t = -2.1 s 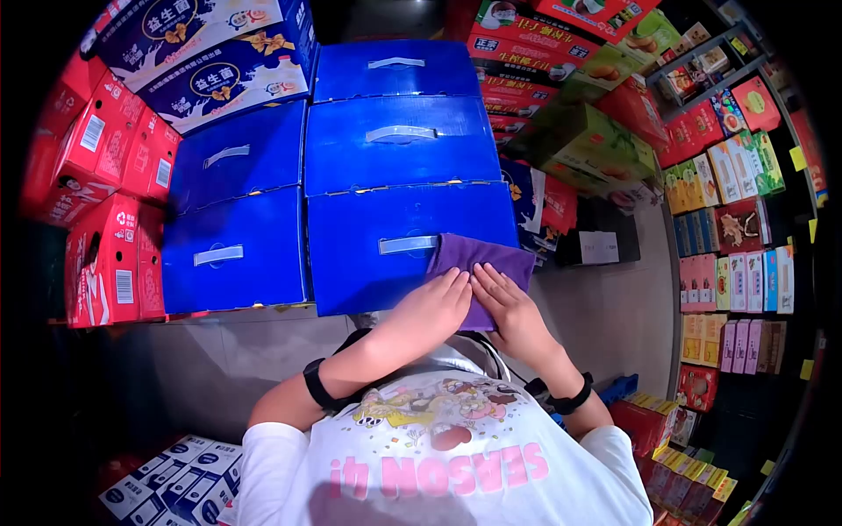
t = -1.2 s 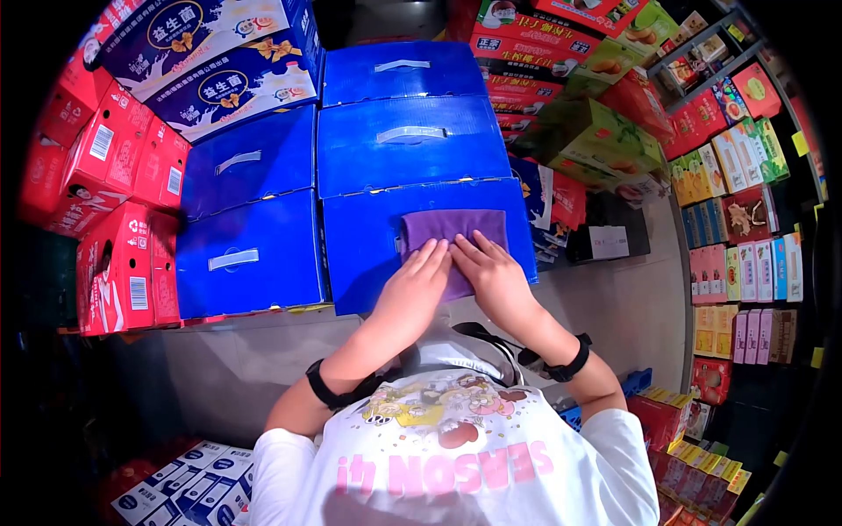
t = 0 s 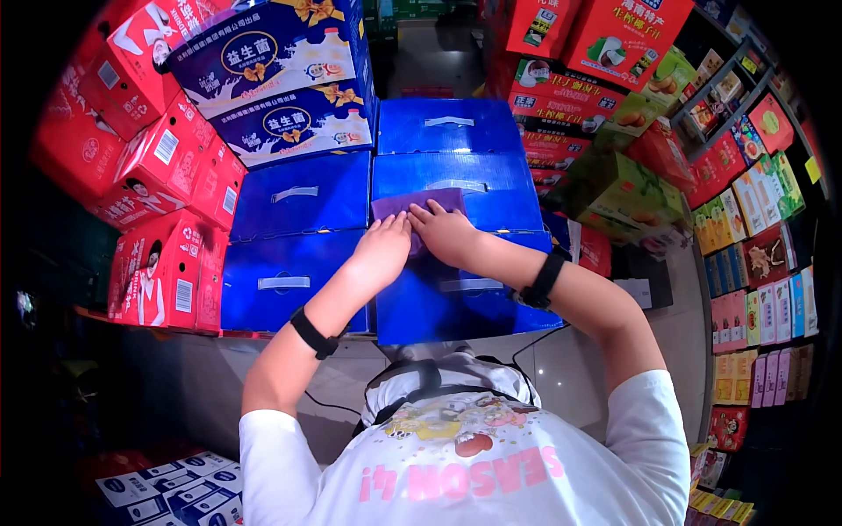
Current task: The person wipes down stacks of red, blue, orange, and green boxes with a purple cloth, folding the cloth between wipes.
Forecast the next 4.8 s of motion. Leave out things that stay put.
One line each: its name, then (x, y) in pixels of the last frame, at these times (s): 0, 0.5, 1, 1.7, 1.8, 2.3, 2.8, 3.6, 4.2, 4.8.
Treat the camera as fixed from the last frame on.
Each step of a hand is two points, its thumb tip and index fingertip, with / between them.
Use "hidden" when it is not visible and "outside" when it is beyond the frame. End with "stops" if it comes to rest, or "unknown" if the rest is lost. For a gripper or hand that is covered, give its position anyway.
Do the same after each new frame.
purple cloth: (417, 217) (417, 224) (400, 194) (441, 169) (465, 172) (512, 205) (510, 213) (404, 165) (481, 165) (355, 187)
left hand: (394, 241)/(405, 216) (384, 259)/(402, 230) (375, 204)/(394, 194) (423, 173)/(429, 168) (445, 168)/(449, 168) (503, 228)/(501, 225) (497, 232)/(498, 228) (387, 178)/(389, 172) (472, 174)/(473, 172) (347, 199)/(347, 198)
right hand: (433, 238)/(413, 211) (434, 252)/(413, 226) (413, 201)/(410, 196) (461, 169)/(444, 165) (483, 169)/(467, 166) (533, 223)/(514, 210) (525, 224)/(512, 218) (411, 172)/(410, 170) (505, 180)/(485, 169) (379, 199)/(363, 192)

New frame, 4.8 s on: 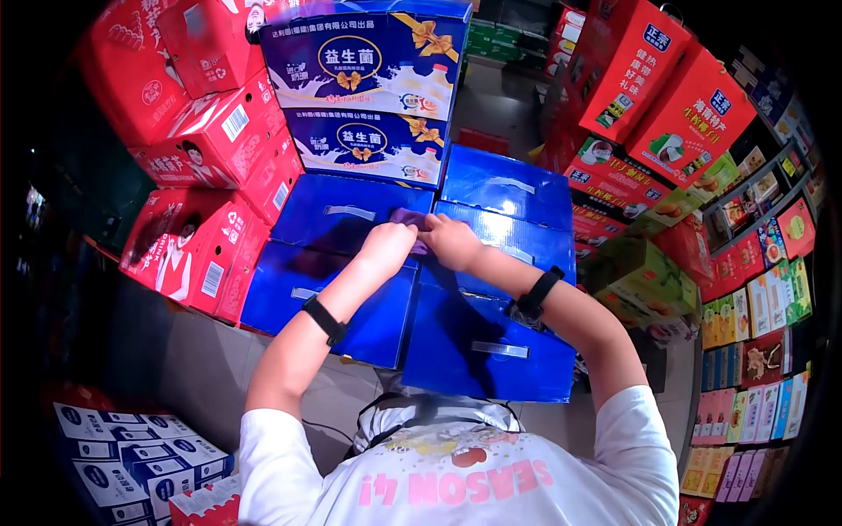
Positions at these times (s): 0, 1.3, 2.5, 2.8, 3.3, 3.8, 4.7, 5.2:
purple cloth: (414, 226) (471, 187) (530, 195) (460, 179) (547, 206) (476, 210) (490, 336) (508, 338)
left hand: (405, 236)/(404, 235) (463, 194)/(465, 187) (524, 204)/(527, 202) (454, 185)/(463, 182) (543, 205)/(545, 203) (467, 221)/(469, 221) (453, 361)/(472, 339) (475, 363)/(500, 344)
right hand: (435, 244)/(420, 233) (483, 199)/(481, 188) (535, 218)/(533, 208) (475, 195)/(471, 186) (559, 221)/(552, 211) (497, 222)/(479, 210) (497, 370)/(488, 338) (516, 374)/(509, 345)

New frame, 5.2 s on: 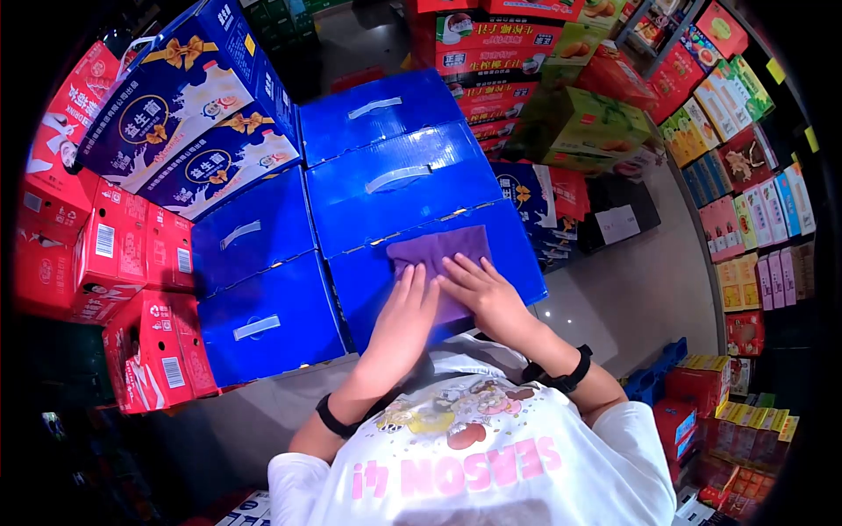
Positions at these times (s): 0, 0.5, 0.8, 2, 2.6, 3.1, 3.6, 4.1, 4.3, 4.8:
purple cloth: (438, 266) (452, 266) (386, 286) (396, 296) (467, 290) (398, 277) (463, 244) (368, 279) (409, 277) (462, 292)
left hand: (418, 310)/(432, 277) (425, 308)/(440, 276) (366, 341)/(378, 302) (382, 339)/(392, 309) (449, 322)/(457, 292) (380, 323)/(397, 284) (437, 277)/(457, 248) (350, 325)/(366, 288) (394, 318)/(408, 286) (436, 331)/(460, 304)
right hand: (469, 298)/(443, 274) (482, 296)/(451, 271) (414, 316)/(386, 294) (429, 327)/(403, 297) (506, 323)/(477, 290) (438, 300)/(410, 274) (503, 274)/(471, 242) (402, 301)/(376, 280) (452, 315)/(421, 287) (486, 344)/(469, 304)

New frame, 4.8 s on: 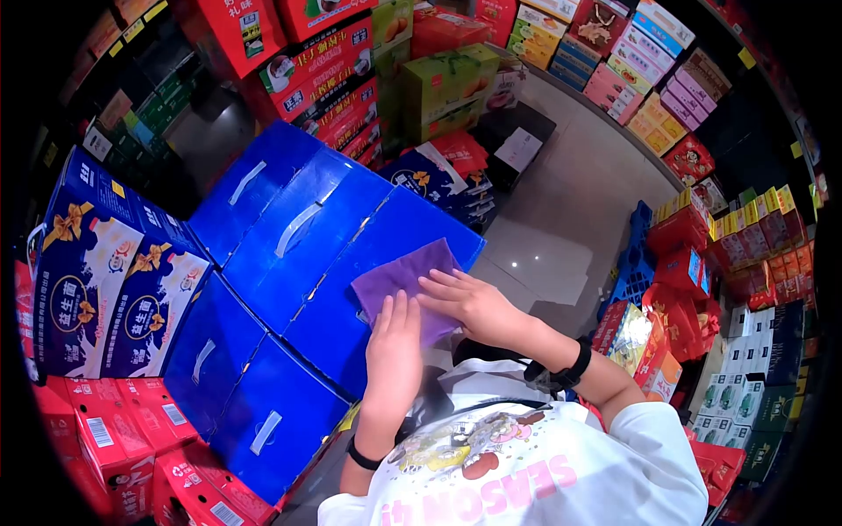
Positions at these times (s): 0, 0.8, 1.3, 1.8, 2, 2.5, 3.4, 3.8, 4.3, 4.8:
purple cloth: (408, 288) (465, 267) (597, 204) (624, 131) (646, 135) (651, 95) (632, 48) (653, 9) (654, 19) (644, 16)
left hand: (409, 335)/(412, 299) (472, 310)/(467, 270) (586, 198)/(591, 187) (612, 124)/(626, 122) (641, 126)/(651, 130) (647, 86)/(654, 88) (625, 45)/(632, 46) (649, 11)/(654, 10) (646, 21)/(652, 17) (638, 17)/(644, 14)
right hand: (461, 318)/(421, 294) (506, 277)/(478, 266) (604, 211)/(592, 193) (633, 141)/(623, 127) (652, 148)/(646, 135) (655, 104)/(650, 98) (637, 54)/(632, 48) (656, 17)/(656, 11) (657, 23)/(657, 18) (644, 20)/(646, 15)

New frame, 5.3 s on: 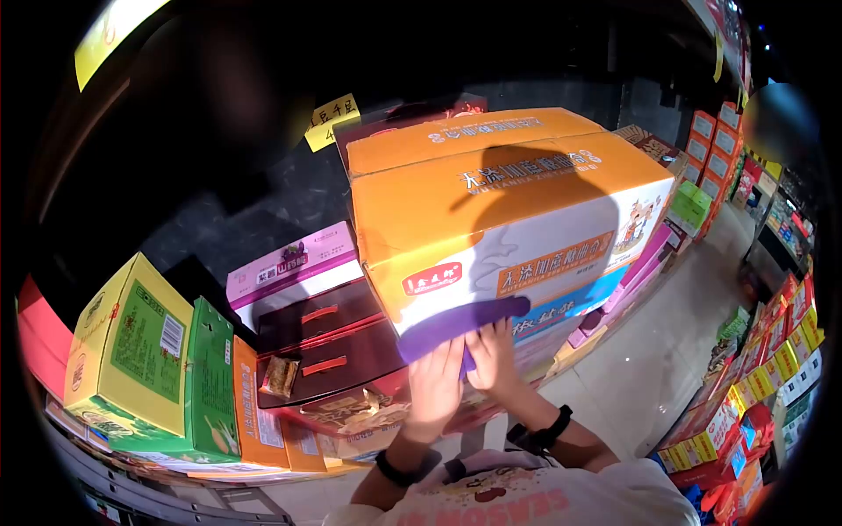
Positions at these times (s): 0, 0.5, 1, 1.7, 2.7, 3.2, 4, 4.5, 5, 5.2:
purple cloth: (463, 329) (474, 336) (513, 297) (580, 285) (618, 251) (599, 282) (587, 291) (606, 274) (608, 266) (588, 295)
left hand: (450, 364)/(456, 328) (465, 359)/(471, 332) (498, 331)/(508, 296) (570, 316)/(576, 282) (596, 275)/(613, 247) (577, 306)/(595, 275) (569, 325)/(580, 287) (587, 307)/(606, 265) (594, 300)/(613, 256) (576, 317)/(592, 285)
right hand: (464, 348)/(460, 317) (469, 353)/(475, 322) (510, 321)/(515, 284) (585, 300)/(584, 272) (636, 256)/(632, 233) (617, 292)/(613, 269) (600, 297)/(596, 278) (614, 281)/(612, 256) (612, 284)/(611, 256) (589, 309)/(587, 286)

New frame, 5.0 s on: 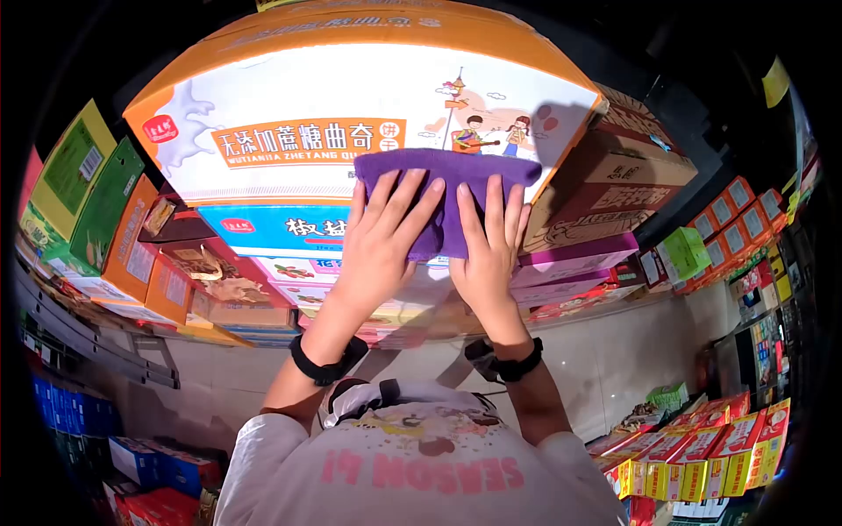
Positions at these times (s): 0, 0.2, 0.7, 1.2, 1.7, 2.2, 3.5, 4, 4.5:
purple cloth: (447, 200) (434, 238) (403, 213) (339, 187) (292, 222) (377, 226) (382, 238) (310, 240) (382, 248)
left hand: (407, 238)/(442, 180) (400, 256)/(430, 223) (370, 241)/(397, 200) (312, 220)/(326, 173) (273, 249)/(275, 204) (347, 254)/(368, 213) (364, 277)/(373, 230) (308, 274)/(302, 232) (341, 276)/(361, 235)
right hand: (463, 236)/(454, 186) (443, 262)/(437, 226) (422, 245)/(408, 197) (379, 217)/(345, 177) (325, 243)/(295, 212) (369, 255)/(389, 211) (368, 264)/(390, 232) (325, 272)/(315, 238) (373, 270)/(403, 230)

